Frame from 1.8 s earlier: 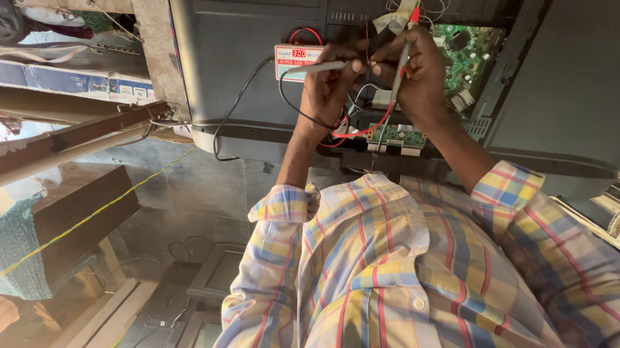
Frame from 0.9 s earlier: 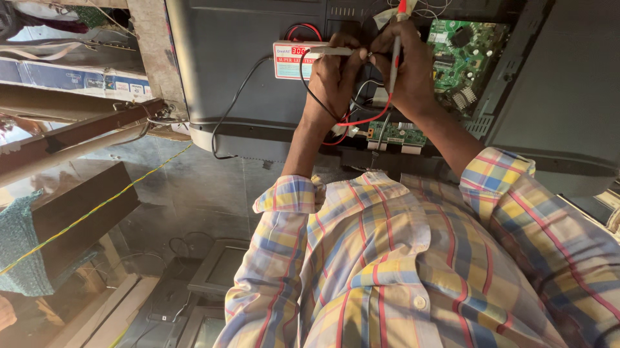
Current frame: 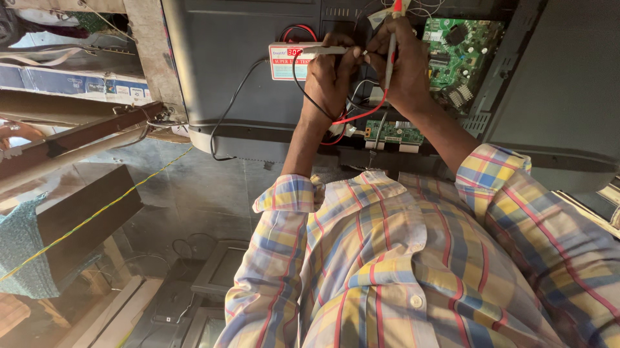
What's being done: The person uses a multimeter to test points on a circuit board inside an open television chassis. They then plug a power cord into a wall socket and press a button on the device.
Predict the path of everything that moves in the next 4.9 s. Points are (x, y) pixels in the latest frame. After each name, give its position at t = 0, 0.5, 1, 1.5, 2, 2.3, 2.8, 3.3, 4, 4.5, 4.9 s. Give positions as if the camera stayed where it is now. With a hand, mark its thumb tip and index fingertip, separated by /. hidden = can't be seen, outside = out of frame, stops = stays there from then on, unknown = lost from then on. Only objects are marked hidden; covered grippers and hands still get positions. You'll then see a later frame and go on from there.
grey test probe with black lead: (326, 50) (328, 50) (337, 56) (339, 57) (331, 59) (329, 55) (334, 56) (332, 51) (329, 55) (336, 58) (337, 58)
thin twisted wire with small connector: (366, 43) (365, 41) (360, 37) (360, 36) (360, 30) stops
right hand: (364, 52)/(379, 41) (366, 50)/(380, 40) (363, 52)/(378, 41) (367, 52)/(378, 40) (364, 49)/(379, 40) (366, 47)/(379, 40) (364, 47)/(378, 35) (368, 50)/(379, 32) (366, 50)/(380, 28) (363, 50)/(379, 33) (383, 41)/(386, 10)

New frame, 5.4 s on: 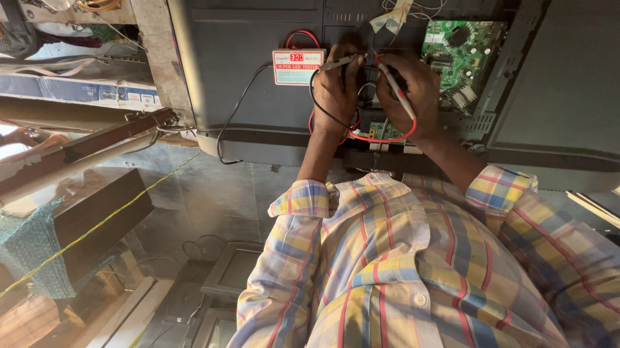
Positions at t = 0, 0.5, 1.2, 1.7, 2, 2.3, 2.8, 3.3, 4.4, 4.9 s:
grey test probe with red tip and lead: (395, 89) (395, 83) (391, 82) (393, 79) (392, 83) (392, 83) (393, 83) (394, 83) (385, 74) (429, 80)
grey test probe with black lead: (338, 63) (337, 62) (336, 63) (337, 60) (336, 63) (337, 62) (337, 62) (338, 61) (310, 71) (319, 76)
thin twisted wire with small connector: (362, 39) (361, 38) (360, 39) (361, 37) (363, 37) (367, 34) (367, 34) (365, 35) (359, 41) (385, 44)
left hand: (356, 56)/(357, 55) (357, 56)/(357, 55) (357, 58)/(359, 55) (357, 57)/(357, 54) (358, 56)/(358, 54) (359, 55)/(358, 54) (359, 56)/(360, 55) (359, 56)/(359, 56) (341, 58)/(344, 56) (358, 66)/(365, 58)
right hand: (382, 72)/(381, 56) (377, 71)/(375, 58) (375, 72)/(373, 57) (375, 69)/(374, 58) (376, 72)/(374, 58) (376, 75)/(378, 55) (376, 73)/(377, 58) (376, 71)/(376, 57) (364, 66)/(364, 46) (386, 72)/(399, 54)

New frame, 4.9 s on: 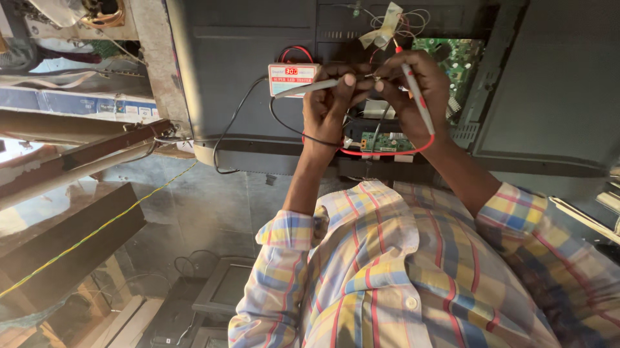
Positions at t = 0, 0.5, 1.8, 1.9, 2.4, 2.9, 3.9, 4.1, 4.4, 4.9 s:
grey test probe with red tip and lead: (415, 91) (437, 98) (464, 106) (464, 107) (460, 108) (459, 108) (456, 107) (456, 107) (455, 107) (454, 112)
grey test probe with black lead: (312, 87) (322, 98) (332, 105) (331, 105) (331, 105) (329, 101) (325, 100) (326, 102) (324, 100) (332, 103)
thin twisted wire with small connector: (373, 58) (390, 60) (406, 59) stops
left hand: (348, 78)/(355, 71) (366, 88)/(368, 80) (381, 93)/(383, 84) (381, 93)/(386, 84) (381, 96)/(385, 86) (379, 96)/(383, 87) (375, 94)/(379, 87) (376, 98)/(381, 89) (372, 96)/(376, 90) (382, 103)/(380, 94)
right hand: (375, 84)/(386, 67) (390, 87)/(406, 69) (405, 98)/(430, 83) (406, 100)/(432, 80) (405, 99)/(428, 81) (402, 99)/(425, 87) (399, 101)/(422, 85) (399, 101)/(422, 86) (398, 103)/(420, 85) (399, 106)/(417, 92)

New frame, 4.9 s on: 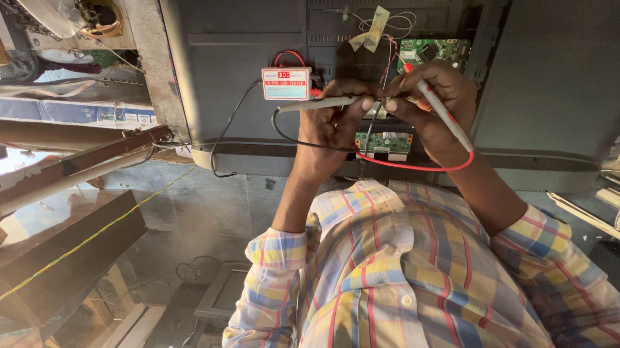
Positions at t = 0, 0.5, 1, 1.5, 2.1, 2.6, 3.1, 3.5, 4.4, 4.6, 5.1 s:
grey test probe with red tip and lead: (440, 108) (442, 111) (436, 120) (425, 119) (435, 112) (428, 120) (423, 113) (405, 97) (377, 100) stops
grey test probe with black lead: (322, 102) (331, 106) (329, 109) (316, 96) (314, 106) (316, 116) (311, 112) (313, 100) (336, 100) stops
thin twisted wire with small connector: (390, 62) (391, 63) (392, 63) (397, 62) (388, 60) (388, 63) (383, 62) (341, 54) (339, 50) stops
left hand: (370, 101)/(368, 92) (377, 105)/(378, 95) (377, 109)/(377, 98) (358, 91)/(366, 83) (355, 98)/(361, 90) (359, 102)/(365, 97) (359, 105)/(357, 105) (344, 84)/(341, 72) (352, 84)/(343, 74) (352, 84)/(344, 76) (353, 85)/(343, 80)
right hand: (387, 104)/(403, 90) (388, 103)/(405, 94) (387, 104)/(399, 92) (386, 101)/(394, 90) (390, 95)/(405, 83) (389, 100)/(400, 91) (382, 102)/(391, 86) (374, 88)/(378, 62) (364, 90)/(362, 74) stops

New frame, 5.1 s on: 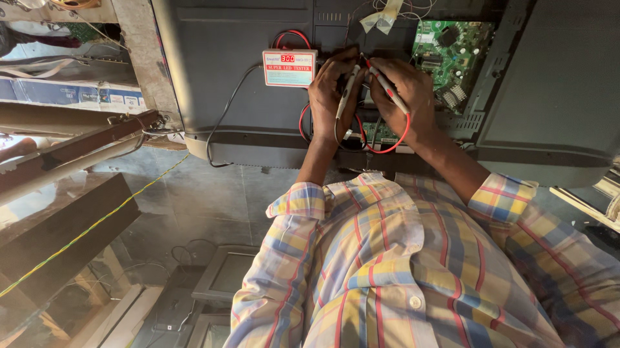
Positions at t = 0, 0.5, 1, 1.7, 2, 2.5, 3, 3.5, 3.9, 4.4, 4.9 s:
white and red LED tester box: (289, 68) (289, 68) (289, 68) (289, 68) (289, 68) (289, 68) (289, 68) (294, 69) (293, 68) (276, 76) (227, 63)
grey test probe with red tip and lead: (387, 89) (387, 88) (383, 81) (379, 73) (378, 70) (376, 72) (368, 76) (378, 29) (372, 16) outside outside
grey test probe with black lead: (347, 92) (346, 92) (350, 93) (352, 88) (351, 89) (352, 81) (343, 83) (357, 41) (354, 30) (336, 17) (336, 17)
thin twisted wire with small connector: (349, 33) (348, 32) (349, 33) (350, 31) (351, 31) (351, 25) (354, 10) outside stops
left hand: (364, 72)/(353, 67) (363, 72)/(353, 68) (360, 74)/(355, 68) (354, 77)/(353, 61) (352, 75)/(355, 60) (354, 67)/(356, 53) (346, 70)/(352, 47) (306, 67)/(295, 43) (289, 88)/(272, 29) (273, 96)/(246, 42) (229, 87)/(181, 32)
right hand: (373, 76)/(372, 60) (372, 75)/(371, 59) (367, 76)/(364, 60) (363, 72)/(376, 72) (363, 73)/(373, 68) (364, 69)/(368, 62) (370, 81)/(360, 58) (382, 56)/(374, 9) (377, 46)/outside (378, 51)/(370, 3) (395, 68)/(391, 28)

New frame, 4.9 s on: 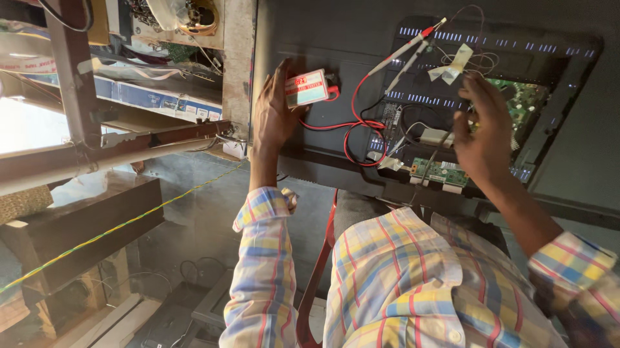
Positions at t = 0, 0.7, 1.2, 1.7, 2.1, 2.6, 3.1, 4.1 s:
dark grey power cord: (417, 189) (417, 189) (417, 189) (417, 189) (417, 189) (417, 189) (417, 189) (396, 216)
left hand: (307, 107)/(287, 58) (278, 156)/(245, 144) (348, 228)/(342, 216) (332, 195)/(327, 187) (344, 180)/(340, 173) unknown
right hand: (460, 109)/(465, 76) (461, 270)/(457, 249) (405, 218)/(402, 208) (388, 191)/(388, 182) (400, 206)/(400, 197) (398, 183)/(398, 174) (379, 144)/(379, 136) (364, 192)/(361, 186)

